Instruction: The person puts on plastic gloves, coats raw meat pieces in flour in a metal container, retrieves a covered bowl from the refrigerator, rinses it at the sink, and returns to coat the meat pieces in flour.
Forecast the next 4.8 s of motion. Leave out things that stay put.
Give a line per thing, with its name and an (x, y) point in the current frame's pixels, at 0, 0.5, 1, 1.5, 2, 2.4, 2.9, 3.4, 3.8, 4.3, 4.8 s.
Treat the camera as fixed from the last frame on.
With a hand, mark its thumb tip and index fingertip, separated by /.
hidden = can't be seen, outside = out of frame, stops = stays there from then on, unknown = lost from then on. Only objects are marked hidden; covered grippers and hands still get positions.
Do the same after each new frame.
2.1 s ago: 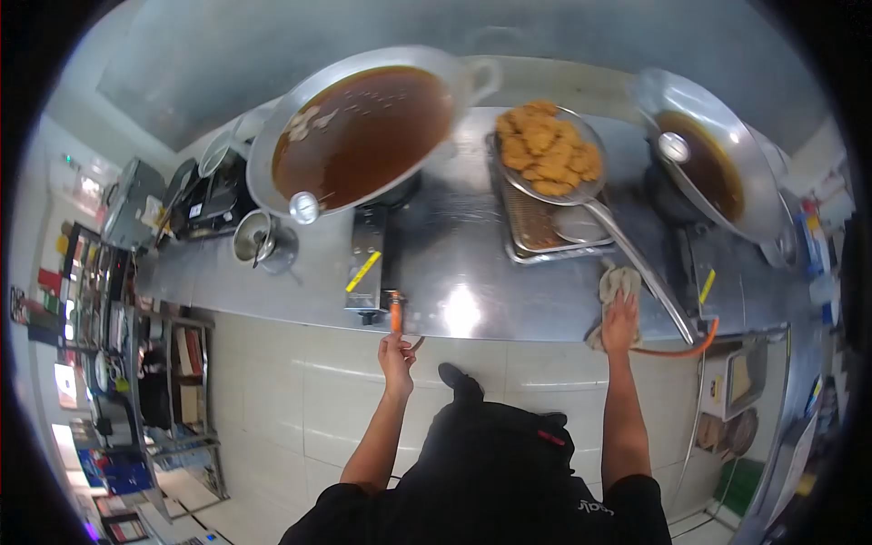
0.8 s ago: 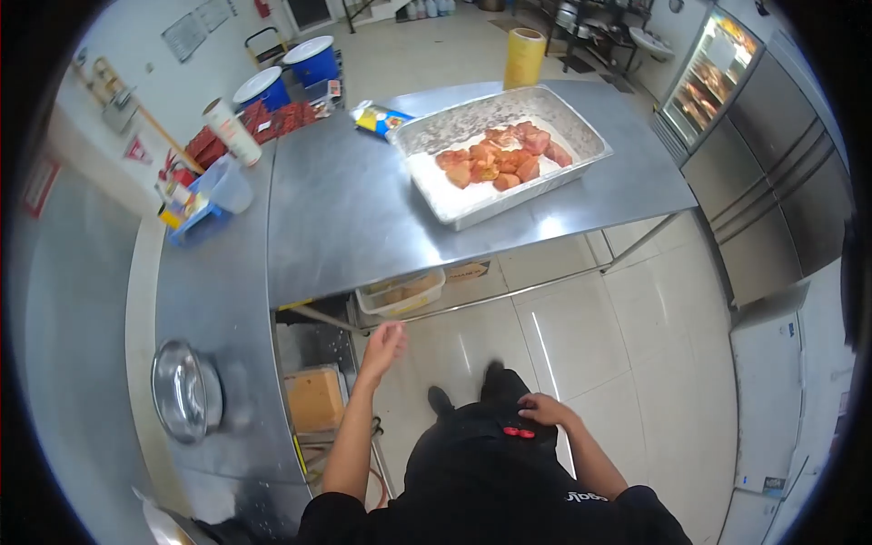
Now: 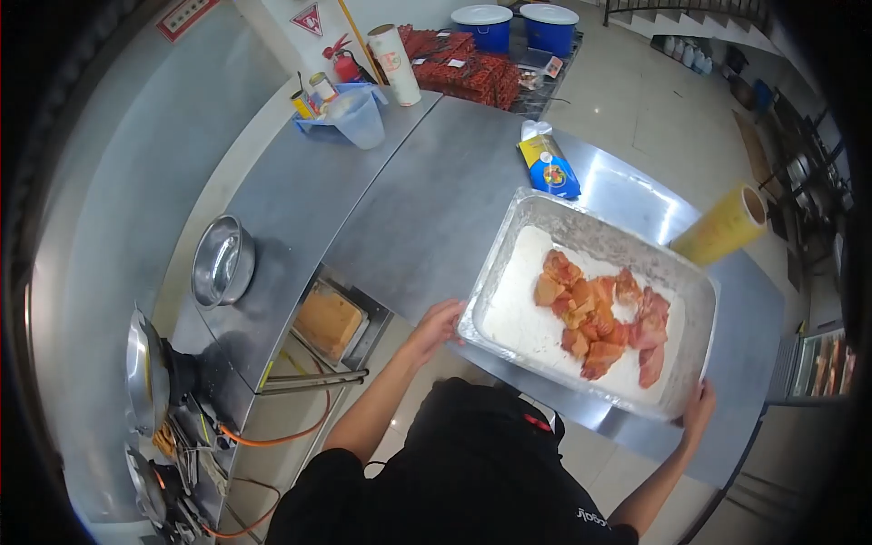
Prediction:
blue and yellow glove packet: (549, 166) (549, 166) (455, 179) (446, 194) (432, 182) stops
clear plastic glove: hidden hidden (414, 151) (387, 140) (359, 152) (333, 175) (321, 196) (295, 259) (306, 301) (310, 310) (327, 305)
left hand: (459, 302)/(464, 315) (321, 192)/(378, 172) (390, 166)/(393, 164) (378, 141)/(383, 138) (337, 149)/(343, 150) (318, 158)/(325, 158) (315, 188)/(307, 181) (328, 262)/(324, 262) (314, 304)/(325, 307) (319, 312)/(333, 316) (351, 323)/(340, 326)
right hand: (698, 383)/(704, 377) (589, 172)/(594, 155) (440, 188)/(443, 152) (425, 197)/(429, 162) (378, 166)/(393, 144) (331, 189)/(343, 173) (347, 189)/(344, 203) (328, 251)/(321, 252) (320, 306)/(325, 294) (334, 321)/(346, 319) (336, 318)/(350, 320)

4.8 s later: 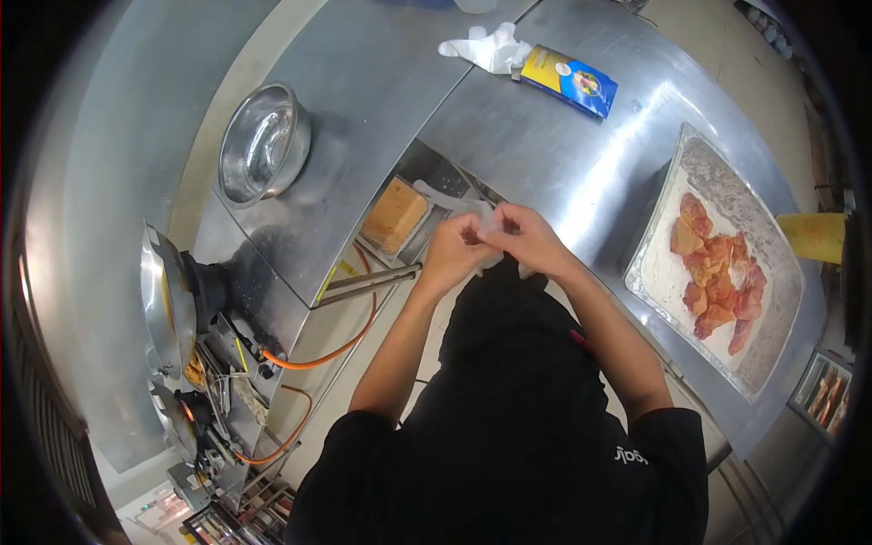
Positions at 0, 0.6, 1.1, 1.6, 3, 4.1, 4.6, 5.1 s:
clear plastic glove: (466, 213) (473, 218) (495, 170) (533, 176) hidden hidden hidden hidden
clear plastic glove: hidden hidden hidden hidden (492, 44) (519, 30) (576, 49) (524, 130)
left hand: (501, 241)/(484, 244) (459, 237)/(488, 206) (534, 219)/(554, 178) (566, 255)/(601, 243) (502, 32)/(502, 32) (504, 40)/(494, 30) (511, 42)/(505, 1) (504, 140)/(496, 144)
right hand: (485, 234)/(502, 237) (507, 242)/(500, 239) (537, 157)/(506, 160) (574, 133)/(512, 126) (518, 45)/(525, 40) (564, 22)/(564, 25) (631, 20)/(631, 25) (538, 93)/(542, 91)

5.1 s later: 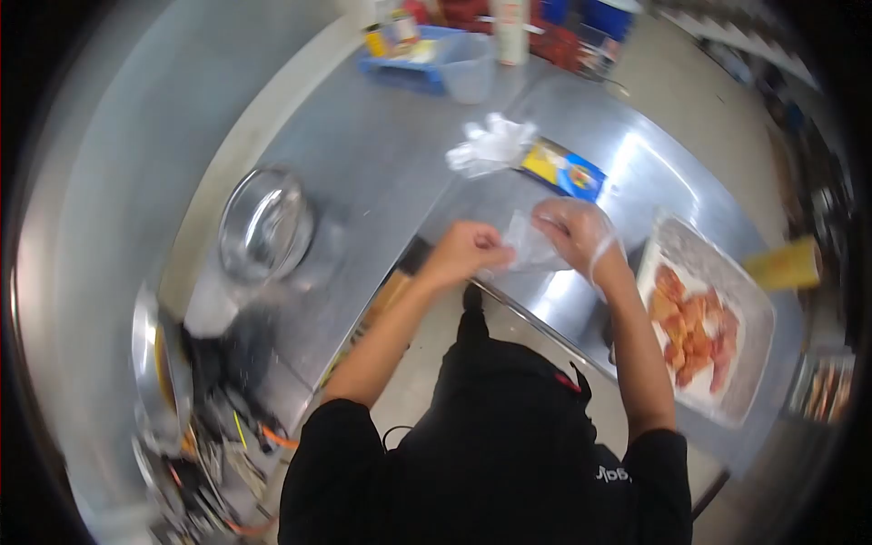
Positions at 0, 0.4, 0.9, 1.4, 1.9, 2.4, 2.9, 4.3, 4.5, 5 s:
blue and yellow glove packet: (563, 169) (563, 169) (563, 169) (563, 169) (563, 169) (566, 169) (535, 183) stops
clear plastic glove: (529, 245) (427, 385) (318, 505) (337, 511) (360, 375) (456, 192) (487, 176) (365, 465) (373, 473) (504, 530)
left hand: (510, 253)/(503, 255) (454, 409)/(449, 392) (327, 510)/(326, 501) (335, 511)/(339, 509) (383, 376)/(383, 369) (472, 192)/(468, 172) (493, 163)/(488, 145) (358, 463)/(364, 461) (395, 476)/(399, 475) (510, 529)/(514, 526)
right hand: (544, 216)/(546, 211) (433, 406)/(442, 400) (350, 481)/(351, 473) (374, 421)/(375, 410) (508, 126)/(500, 99) (538, 164)/(536, 128) (532, 168)/(529, 133) (382, 476)/(387, 468) (403, 494)/(411, 485) (504, 537)/(508, 530)

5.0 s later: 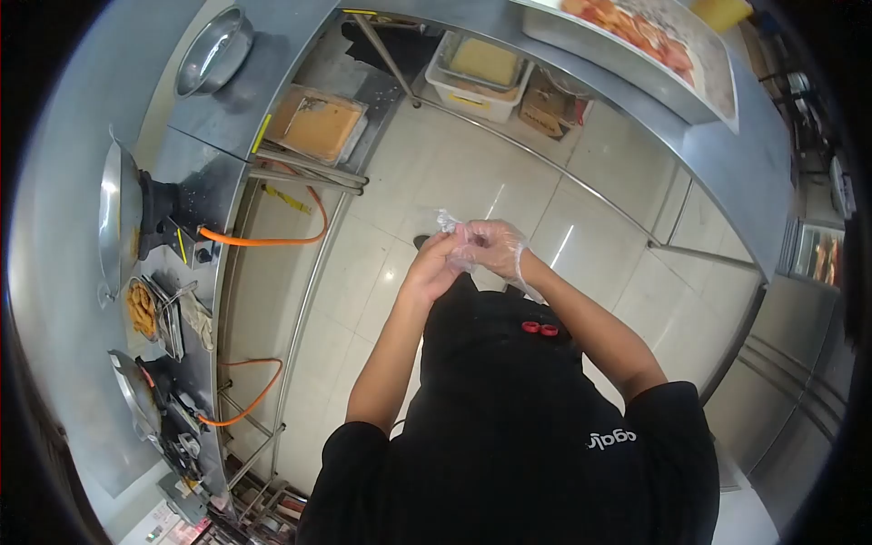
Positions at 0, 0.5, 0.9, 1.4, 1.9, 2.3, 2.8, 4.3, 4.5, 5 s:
clear plastic glove: (456, 238) (537, 287) (443, 351) (408, 423) (346, 421) (328, 454) (329, 433) (274, 505) (266, 529) hidden
left hand: (461, 226)/(471, 231) (511, 308)/(520, 299) (450, 376)/(441, 366) (424, 432)/(422, 424) (346, 422)/(335, 405) (312, 461)/(316, 442) (315, 438)/(310, 414) (251, 496)/(231, 504) (248, 523)/(217, 523) outside/(173, 503)
right hand: (459, 252)/(466, 249) (542, 268)/(543, 263) (426, 331)/(422, 322) (381, 428)/(373, 425) (356, 429)/(359, 421) (355, 474)/(354, 467) (373, 449)/(380, 443) (322, 507)/(320, 505) (331, 533)/(329, 535) (416, 523)/(424, 505)

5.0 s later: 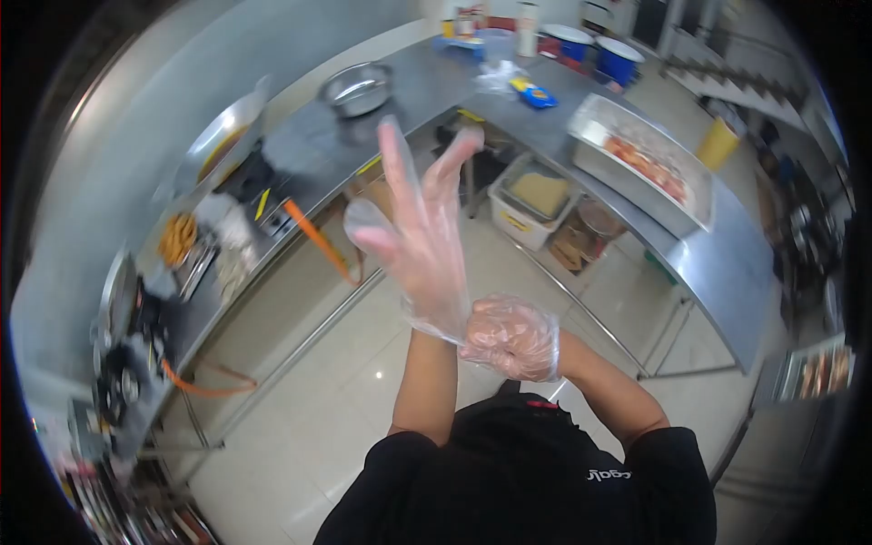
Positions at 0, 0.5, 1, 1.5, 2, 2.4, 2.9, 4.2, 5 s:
raw meat pieces: (644, 166) (644, 166) (644, 166) (644, 166) (646, 175) (642, 155) (631, 175) (620, 182) (634, 175)
left hand: (339, 235)/(403, 130) (620, 147)/(692, 188) (638, 88)/(677, 101) (618, 69)/(621, 80) (648, 132)/(628, 140) (645, 130)/(631, 136) (655, 149)/(643, 165) (616, 156)/(632, 139) (637, 139)/(621, 143)
right hand: (464, 355)/(471, 349) (621, 213)/(606, 220) (616, 120)/(605, 124) (684, 144)/(680, 150) (670, 167)/(668, 181) (652, 131)/(647, 142) (646, 165)/(655, 183) (626, 198)/(631, 197) (661, 160)/(651, 162)

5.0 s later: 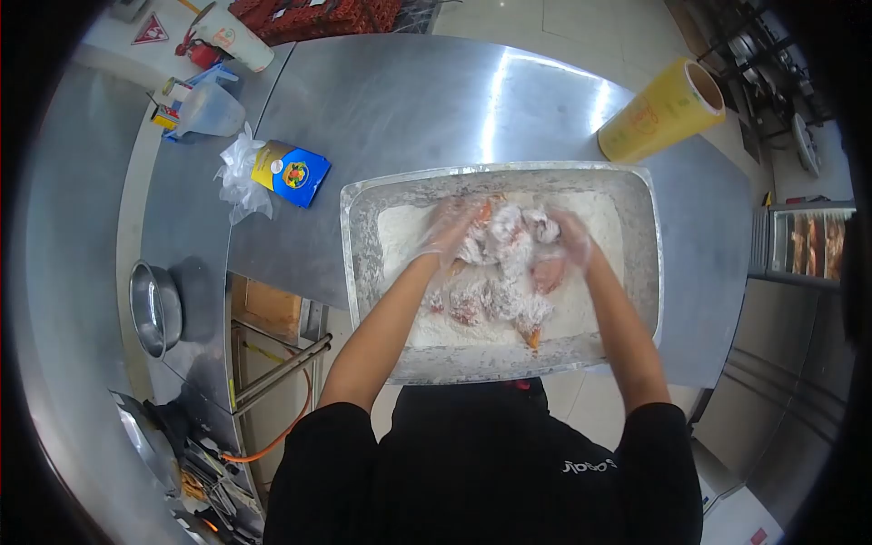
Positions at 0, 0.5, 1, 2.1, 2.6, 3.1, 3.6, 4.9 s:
raw meat pieces: (501, 266) (485, 288) (475, 260) (477, 258) (493, 251) (472, 274) (472, 282) (481, 268)
left hand: (485, 211)/(460, 201) (471, 281)/(450, 234) (458, 243)/(439, 204) (452, 285)/(419, 231) (497, 216)/(483, 210) (437, 297)/(432, 269) (450, 261)/(439, 223) (456, 206)/(410, 192)
right hand: (549, 213)/(531, 204) (514, 307)/(501, 270) (496, 248)/(483, 211) (527, 279)/(526, 244) (501, 215)/(522, 208) (490, 312)/(467, 262) (515, 290)/(513, 248) (556, 204)/(546, 200)

